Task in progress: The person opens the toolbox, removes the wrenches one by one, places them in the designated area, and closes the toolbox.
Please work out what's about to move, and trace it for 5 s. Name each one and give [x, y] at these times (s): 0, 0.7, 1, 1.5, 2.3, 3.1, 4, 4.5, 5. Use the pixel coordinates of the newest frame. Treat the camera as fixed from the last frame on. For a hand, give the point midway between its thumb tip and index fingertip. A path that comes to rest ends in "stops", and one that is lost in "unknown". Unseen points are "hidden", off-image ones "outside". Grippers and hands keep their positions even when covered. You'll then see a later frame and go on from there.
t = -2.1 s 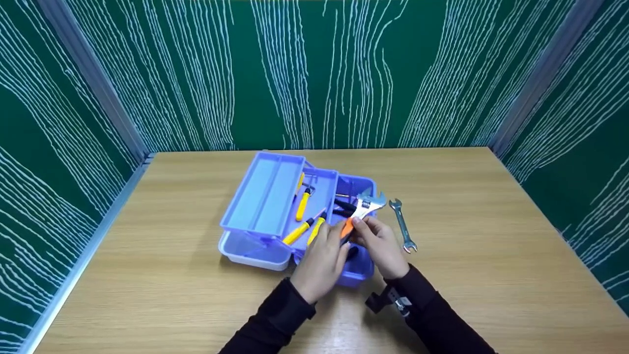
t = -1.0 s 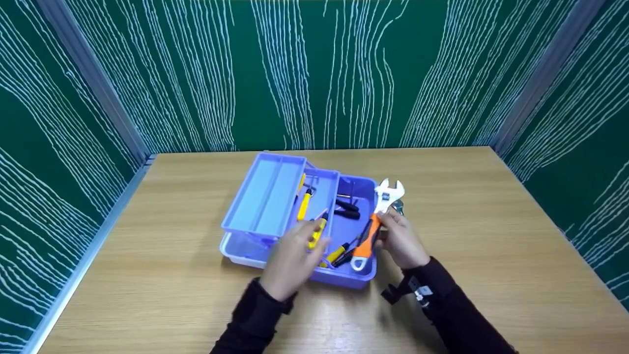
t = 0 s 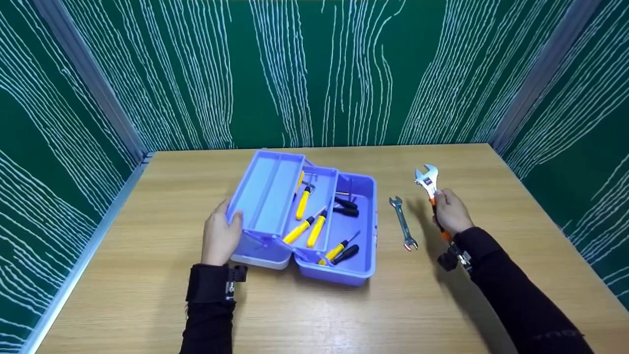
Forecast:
adjustable wrench with orange handle: [436, 206] [437, 214] [438, 219] [439, 218] [435, 222] hidden [435, 223] stops
left hand: [247, 202] [246, 203] [246, 203] [245, 204] [246, 204] [245, 204] [246, 204] [226, 204] [247, 232]
right hand: [447, 195] [442, 208] [444, 212] [448, 216] [444, 227] [414, 190] [383, 214] stops

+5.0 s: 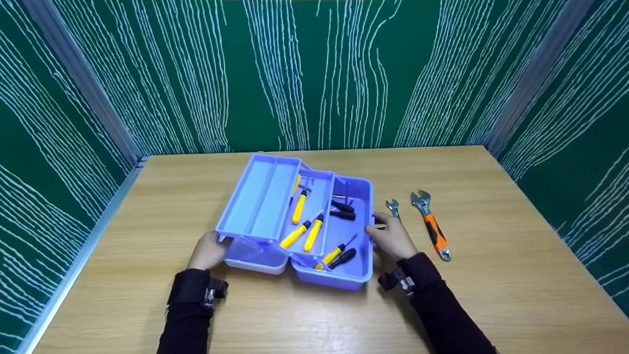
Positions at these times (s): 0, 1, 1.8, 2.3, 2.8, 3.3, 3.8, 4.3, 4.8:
purple toolbox with white lid: [303, 225] [301, 222] [318, 219] [328, 218] [333, 223] stops
left hand: [243, 236] [240, 218] [289, 194] [357, 216] [380, 240] stops
right hand: [379, 218] [378, 219] [378, 215] [381, 215] [383, 214] [383, 214] [381, 226] [388, 228] [397, 218]

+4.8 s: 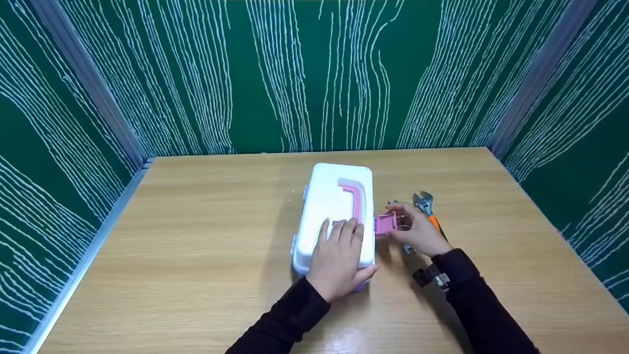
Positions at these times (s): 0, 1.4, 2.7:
right hand: [399, 219] [386, 216] [386, 220]

